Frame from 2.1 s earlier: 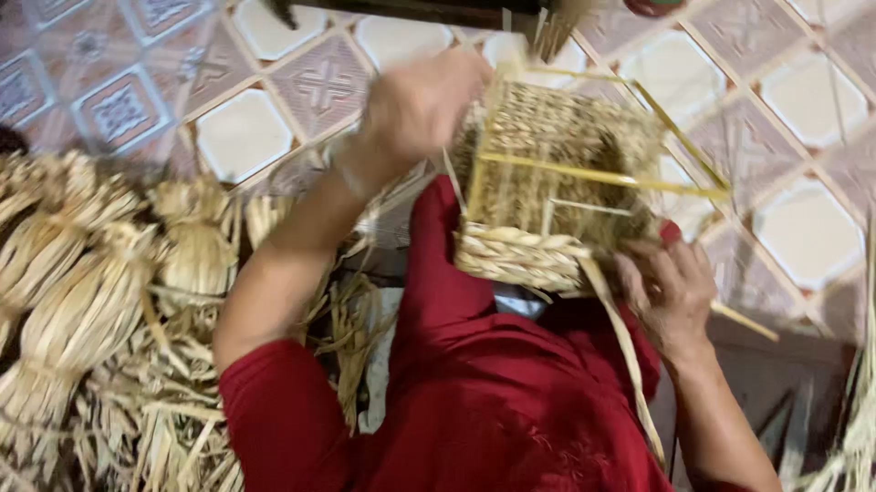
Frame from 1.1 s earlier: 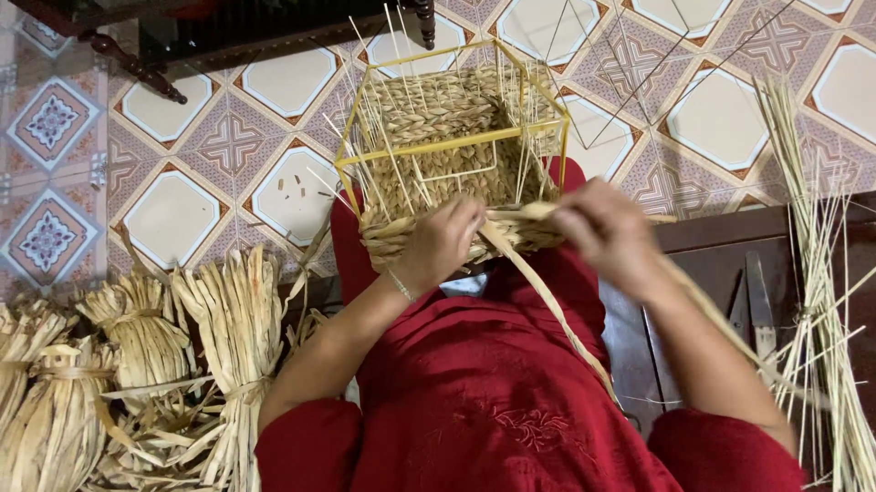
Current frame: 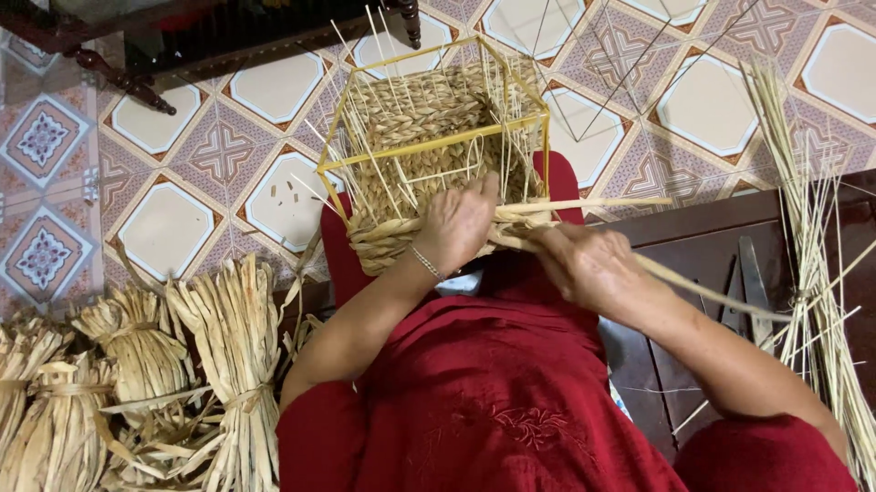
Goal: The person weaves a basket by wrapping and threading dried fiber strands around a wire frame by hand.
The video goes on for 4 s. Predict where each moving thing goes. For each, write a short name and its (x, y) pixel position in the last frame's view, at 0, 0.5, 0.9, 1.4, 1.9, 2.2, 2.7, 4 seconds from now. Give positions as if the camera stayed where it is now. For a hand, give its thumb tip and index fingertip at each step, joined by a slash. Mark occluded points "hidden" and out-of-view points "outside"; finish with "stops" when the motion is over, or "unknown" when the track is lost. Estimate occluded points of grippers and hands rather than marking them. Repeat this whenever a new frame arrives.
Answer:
long dried fiber strand: (643, 264) (665, 190) (640, 186) (598, 226) (622, 233) hidden hidden hidden
thick dried fiber strand: (537, 239) (583, 280) (591, 308) (580, 296) (587, 234) (683, 195) (604, 281) (628, 261)
left hand: (471, 202)/(483, 192) (510, 244)/(500, 224) (503, 220)/(499, 209) (494, 196)/(489, 181) (496, 193)/(520, 177) (503, 233)/(519, 189) (512, 223)/(517, 208) (522, 189)/(523, 163)
right hand: (541, 255)/(539, 235) (535, 195)/(554, 188) (548, 202)/(567, 195) (530, 217)/(550, 212) (555, 241)/(566, 222) (551, 224)/(556, 205) (549, 195)/(555, 174) (546, 182)/(544, 171)

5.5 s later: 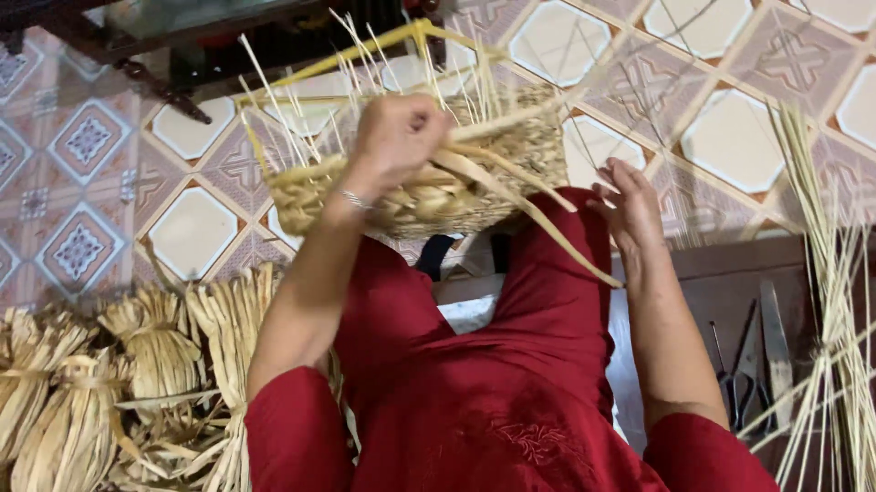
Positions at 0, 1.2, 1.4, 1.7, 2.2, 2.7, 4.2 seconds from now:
woven basket with yellow wire frame: (411, 150) (495, 164) (491, 162) (499, 157) (486, 156) (486, 160) (482, 163)
thick dried fiber strand: (534, 212) (441, 359) (453, 352) (475, 341) (486, 336) (416, 231) (500, 232)
left hand: (445, 115)/(438, 136) (374, 206)/(370, 196) (375, 208)/(373, 194) (384, 243)/(370, 191) (382, 234)/(386, 219) (393, 223)/(395, 212) (415, 207)/(410, 216)
right hand: (621, 164)/(614, 160) (469, 231)/(449, 221) (428, 233)/(415, 217) (411, 223)/(410, 211) (407, 218)/(401, 214) (394, 234)/(391, 221) (431, 222)/(439, 216)

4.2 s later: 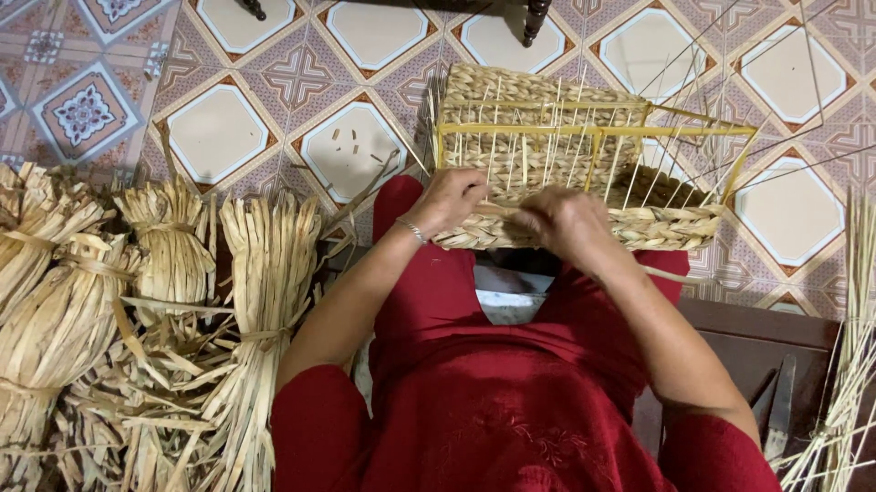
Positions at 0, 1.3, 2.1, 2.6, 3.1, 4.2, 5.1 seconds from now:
woven basket with yellow wire frame: (578, 164) (558, 148) (561, 153) (549, 154) (519, 155) (525, 152) (557, 159)
long dried fiber strand: hidden hidden hidden hidden (238, 322) (184, 299) (275, 291)
left hand: (487, 189)/(479, 196) (468, 177)/(460, 143) (241, 243)/(244, 247) (237, 253)/(224, 248) (248, 324)/(232, 309) (218, 306)/(218, 308) (314, 232)/(304, 230)
right hand: (511, 211)/(520, 207) (506, 196)/(531, 197) (526, 203)/(550, 201) (530, 197)/(556, 198) (544, 195)/(559, 193) (543, 192)/(558, 191) (536, 196)/(556, 195)

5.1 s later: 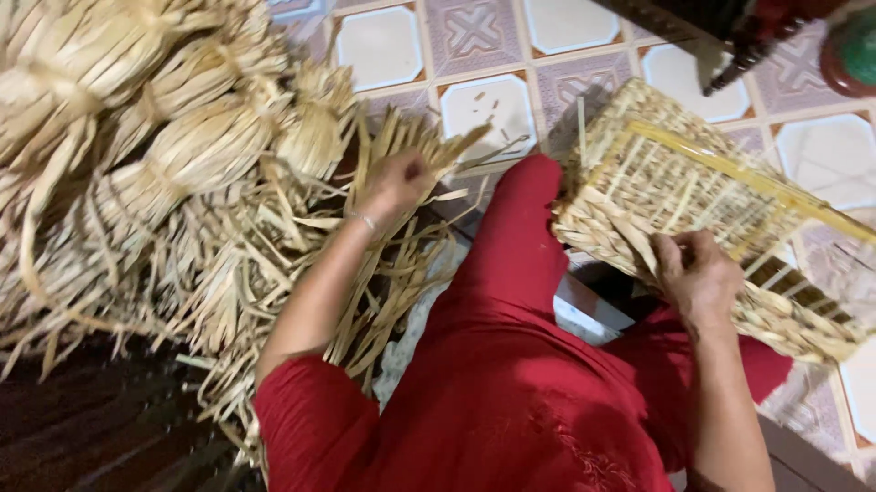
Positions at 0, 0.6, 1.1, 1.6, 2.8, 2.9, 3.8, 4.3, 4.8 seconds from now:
woven basket with yellow wire frame: (698, 212) (721, 213) (722, 212) (747, 215) (737, 219) (737, 218) (739, 220) (732, 218) (719, 217)
long dried fiber strand: (376, 219) (662, 276) outside (723, 289) (735, 319) (733, 320) (714, 300) (717, 348) (726, 341)
left hand: (434, 182)/(425, 176) (577, 213)/(577, 208) (616, 208)/(614, 205) (613, 228)/(616, 223) (609, 236)/(653, 205) (609, 234)/(651, 204) (638, 228)/(640, 216) (629, 211)/(636, 192) (626, 217)/(624, 221)
right hand: (659, 237)/(678, 245) outside/(872, 252) outside (634, 224)/(644, 229) (652, 259)/(662, 261) (644, 261)/(657, 260) (656, 234)/(662, 240) (662, 235)/(667, 240) (660, 271)/(678, 270)

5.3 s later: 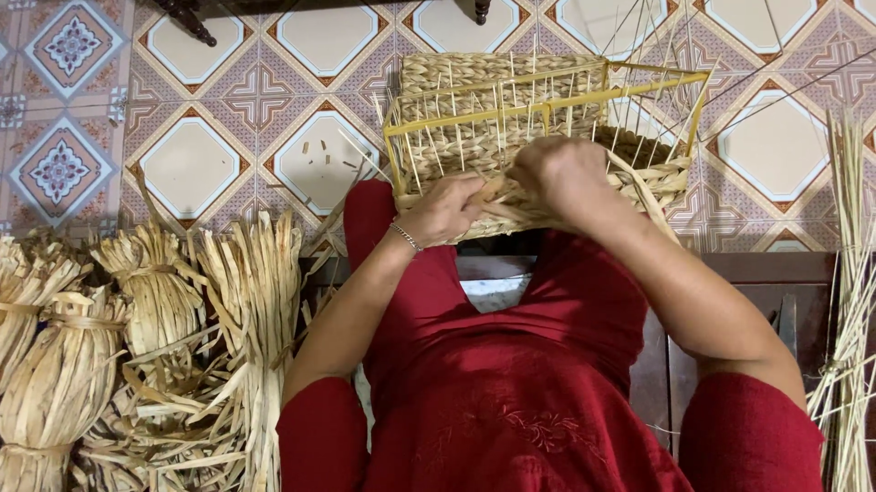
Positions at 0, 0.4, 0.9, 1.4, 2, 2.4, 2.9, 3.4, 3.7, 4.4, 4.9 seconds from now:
woven basket with yellow wire frame: (534, 145) (534, 145) (532, 139) (531, 143) (535, 148) (529, 151) (526, 150) (518, 136) (529, 134) (508, 137) (522, 140)
long dried fiber strand: (609, 161) (599, 173) (594, 214) (627, 216) (589, 220) (607, 245) (578, 215) (567, 205) (575, 202) (562, 200) (566, 202)
long dried fiber strand: hidden hidden hidden hidden hidden hidden hidden hidden hidden (279, 288) (276, 270)
left hand: (488, 208)/(479, 206) (483, 183)/(484, 180) (477, 179)/(473, 171) (480, 179)/(488, 178) (514, 225)/(507, 204) (494, 196)/(504, 182) (488, 202)/(487, 203) (481, 165)/(469, 110) (509, 163)/(496, 118) (281, 272)/(282, 269) (273, 244)/(268, 239)
right hand: (511, 170)/(524, 173) (520, 172)/(532, 177) (511, 190)/(528, 179) (519, 225)/(528, 211) (523, 188)/(532, 183) (530, 182)/(541, 190) (503, 189)/(532, 179) (532, 178)/(545, 172) (527, 201)/(515, 179) stops

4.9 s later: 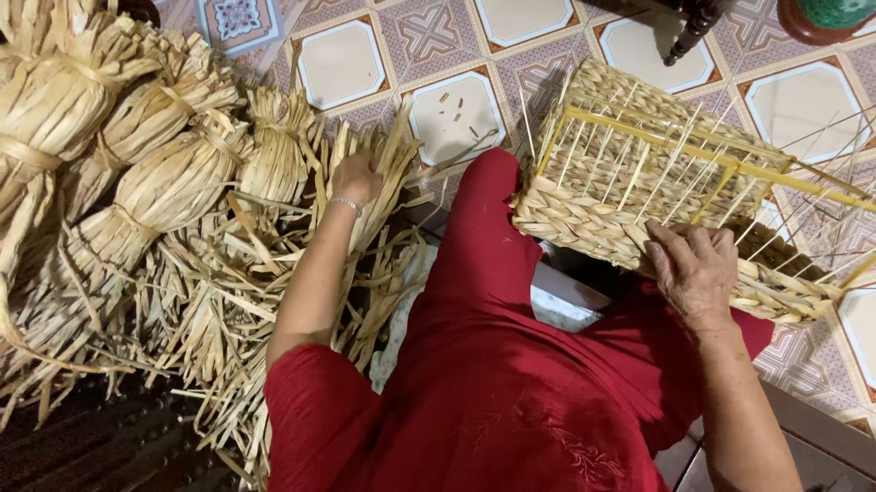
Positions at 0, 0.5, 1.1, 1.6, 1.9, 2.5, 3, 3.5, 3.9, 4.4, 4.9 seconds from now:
woven basket with yellow wire frame: (677, 189) (688, 195) (690, 201) (684, 198) (688, 191) (655, 197) (653, 199) (683, 197) (681, 204) (684, 199) (681, 194)
long dried fiber strand: (691, 267) (707, 276) (709, 343) (714, 315) (709, 327) (706, 339) (708, 338) (728, 308) (703, 360) (707, 353) (737, 347)
long dried fiber strand: (367, 198) (518, 158) (737, 329) (812, 395) (830, 390) (836, 342) (842, 307) (831, 361) (820, 322) (829, 333) (836, 357)
left hand: (377, 174)/(373, 168) (538, 150)/(552, 140) (607, 217)/(606, 212) (613, 226)/(612, 224) (617, 231)/(613, 226) (601, 203)/(620, 157) (608, 201)/(636, 179) (611, 231)/(639, 215) (641, 252)/(638, 238) (635, 238)/(638, 237) (623, 212)/(656, 208)
right hand: (648, 245)/(651, 227) (673, 230)/(683, 211) outside (681, 229)/(691, 235) (635, 223)/(661, 227) (809, 320)/(814, 286) unknown

